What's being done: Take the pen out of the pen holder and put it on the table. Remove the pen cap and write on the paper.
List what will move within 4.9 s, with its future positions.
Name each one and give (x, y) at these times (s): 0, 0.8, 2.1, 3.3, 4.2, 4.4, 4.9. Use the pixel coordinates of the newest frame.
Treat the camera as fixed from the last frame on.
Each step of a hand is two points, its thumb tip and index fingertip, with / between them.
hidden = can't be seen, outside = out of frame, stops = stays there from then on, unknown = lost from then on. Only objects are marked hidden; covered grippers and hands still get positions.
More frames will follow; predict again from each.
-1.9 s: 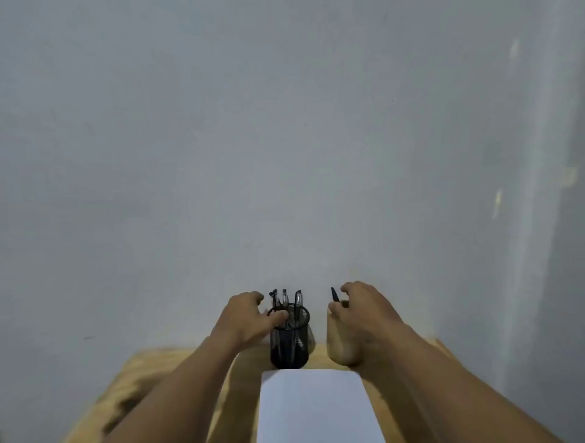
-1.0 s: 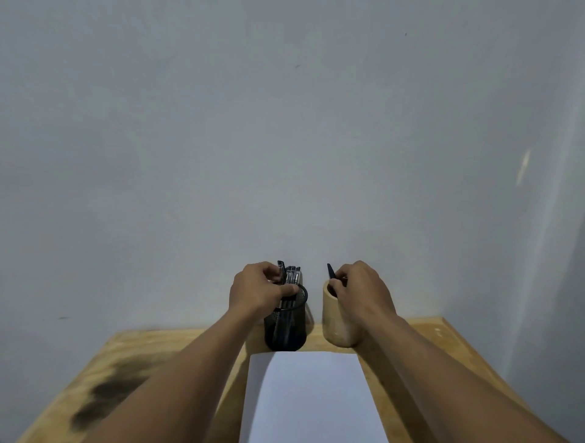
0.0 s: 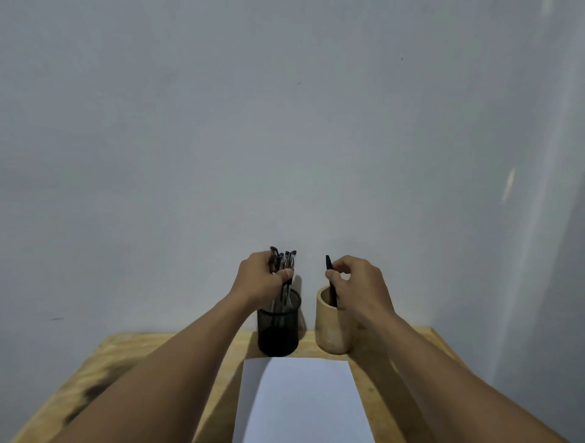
black pen: (332, 288) (197, 375) (174, 416) (298, 335) (321, 384) (325, 383) (316, 360)
bunch of clear pens: (282, 283) (115, 388) outside hidden outside stops
black pen cap: hidden hidden hidden (248, 333) (246, 362) (249, 366) (248, 374)
left hand: (290, 269)/(283, 272) (139, 353)/(132, 357) (168, 397)/(188, 395) (243, 335)/(249, 335) (239, 357)/(238, 368) (243, 360)/(243, 367) (259, 413)/(251, 394)
right hand: (331, 267)/(331, 266) (199, 335)/(217, 345) (190, 416)/(188, 419) (269, 333)/(272, 341) (288, 387)/(290, 397) (291, 387)/(292, 396) (287, 361)/(284, 369)

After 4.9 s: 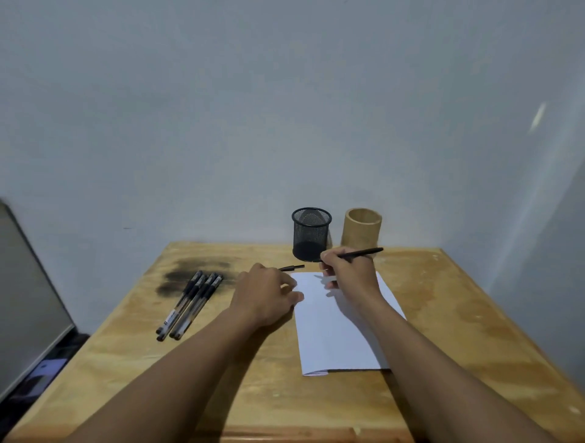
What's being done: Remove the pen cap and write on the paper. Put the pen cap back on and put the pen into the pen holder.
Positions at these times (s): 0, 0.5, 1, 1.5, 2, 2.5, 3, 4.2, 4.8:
black pen: (348, 255) (331, 257) (327, 263) (329, 264) (331, 263) (340, 259) (350, 252) (358, 240) (358, 240)
black pen cap: (292, 268) (292, 268) (292, 268) (292, 268) (292, 268) (292, 268) (295, 267) (320, 247) (320, 248)
left hand: (302, 290)/(294, 281) (297, 296)/(292, 272) (298, 299)/(292, 272) (297, 299)/(292, 271) (296, 300)/(291, 272) (298, 300)/(292, 273) (286, 260)/(286, 262) (313, 250)/(316, 248) (313, 247)/(318, 245)
right hand: (325, 255)/(322, 260) (314, 265)/(311, 270) (309, 270)/(311, 276) (311, 271)/(313, 275) (314, 270)/(316, 275) (320, 264)/(320, 271) (333, 253)/(330, 257) (338, 240)/(339, 241) (339, 236)/(342, 237)

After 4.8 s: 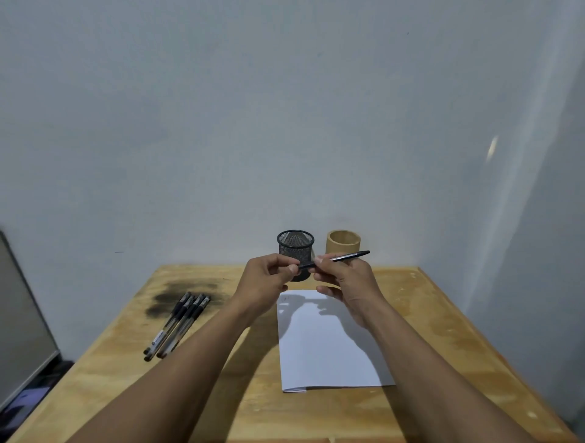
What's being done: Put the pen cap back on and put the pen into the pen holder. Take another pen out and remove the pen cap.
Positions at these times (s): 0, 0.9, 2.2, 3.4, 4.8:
black pen: (333, 260) (363, 214) (342, 231) (340, 236) (340, 236)
clear pen with black grip: hidden hidden hidden (186, 328) (313, 263)
left hand: (293, 267)/(298, 266) (350, 263)/(322, 243) (328, 259)/(321, 253) (175, 338)/(176, 339) (282, 272)/(281, 272)
right hand: (317, 257)/(320, 257) (363, 208)/(364, 207) (343, 225)/(348, 206) (203, 320)/(194, 316) (292, 264)/(294, 267)

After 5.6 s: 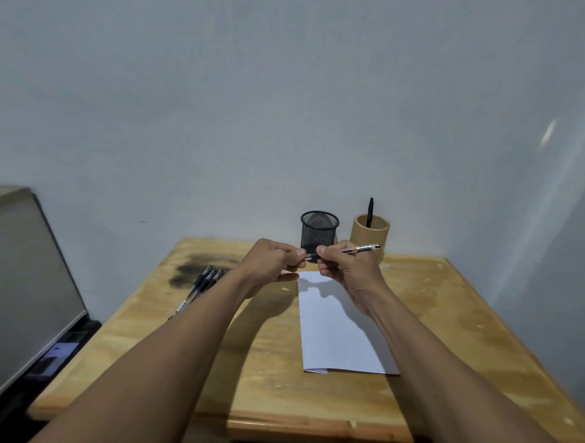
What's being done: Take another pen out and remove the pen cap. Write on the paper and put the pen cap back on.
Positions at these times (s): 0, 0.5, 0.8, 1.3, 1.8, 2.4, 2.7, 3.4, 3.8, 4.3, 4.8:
clear pen with black grip: (343, 252) (342, 255) (343, 256) (343, 255) (340, 255) (339, 276) (342, 279) (338, 270) (335, 276) (338, 277) (342, 275)
clear pen cap with black clip: (305, 257) (304, 258) (305, 260) (306, 258) (303, 258) (296, 262) (311, 266) (312, 273) stops
left hand: (305, 253)/(306, 263) (302, 255)/(304, 263) (303, 255)/(304, 265) (304, 254)/(306, 261) (303, 254)/(302, 264) (287, 265)/(292, 268) (308, 264)/(305, 261) (307, 308)/(300, 280) stops
right hand: (317, 250)/(325, 254) (318, 253)/(321, 257) (317, 254)/(321, 259) (318, 252)/(321, 256) (315, 255)/(320, 258) (321, 275)/(316, 278) (323, 278)/(317, 282) (317, 273)/(319, 283) (315, 279)/(319, 286) (318, 279)/(321, 286) (324, 277)/(326, 286)

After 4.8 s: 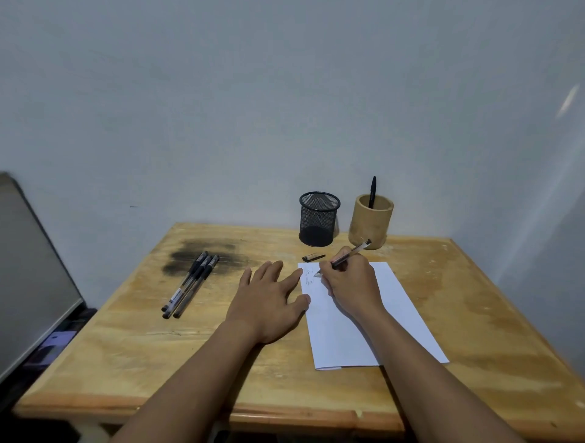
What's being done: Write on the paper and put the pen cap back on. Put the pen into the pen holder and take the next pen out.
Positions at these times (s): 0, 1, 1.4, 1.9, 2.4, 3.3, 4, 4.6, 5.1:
clear pen with black grip: (345, 258) (366, 240) (366, 227) (372, 218) (364, 221) (350, 228) (325, 181) (318, 206) (310, 210)
clear pen cap with black clip: (314, 258) (314, 251) (322, 233) (336, 226) (329, 225) hidden hidden hidden hidden
left hand: (306, 293)/(301, 264) (308, 249)/(309, 250) (315, 236)/(317, 235) (330, 224)/(332, 227) (322, 220)/(327, 224) (315, 192)/(315, 195) (324, 230)/(307, 208) (320, 228)/(298, 207) (220, 268)/(215, 250)
right hand: (325, 261)/(327, 271) (350, 239)/(348, 242) (349, 226)/(350, 226) (352, 217)/(352, 217) (342, 219)/(344, 220) (341, 212)/(340, 214) (326, 168)/(329, 165) (325, 176)/(326, 173) (244, 248)/(238, 242)

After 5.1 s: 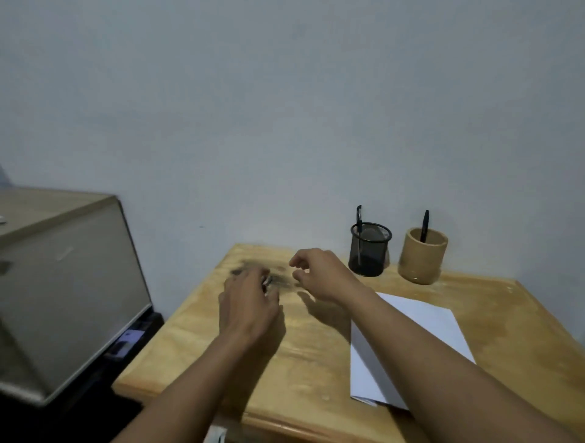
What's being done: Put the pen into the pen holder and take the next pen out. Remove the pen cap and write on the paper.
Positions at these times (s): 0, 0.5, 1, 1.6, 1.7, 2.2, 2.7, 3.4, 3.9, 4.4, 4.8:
clear pen with black grip: hidden (253, 308) (265, 300) (386, 264) (398, 269) (399, 270) (401, 271) (398, 273) (397, 276) (394, 273) (433, 277)
clear pen cap with black clip: hidden hidden hidden (350, 271) (358, 269) (359, 272) (360, 271) (356, 272) (357, 273) (353, 271) (322, 262)
left hand: (275, 288)/(271, 271) (243, 322)/(242, 314) (256, 300)/(257, 295) (343, 271)/(349, 278) (351, 270)/(355, 272) (355, 266)/(358, 279) (360, 261)/(360, 279) (356, 262)/(356, 277) (358, 263)/(357, 277) (353, 261)/(353, 277) (324, 257)/(330, 267)
right hand: (296, 271)/(291, 265) (273, 299)/(259, 290) (279, 290)/(273, 289) (371, 267)/(367, 267) (374, 266)/(374, 271) (373, 269)/(373, 274) (378, 266)/(379, 272) (371, 270)/(373, 271) (372, 269)/(373, 273) (368, 270)/(369, 271) (401, 270)/(405, 270)

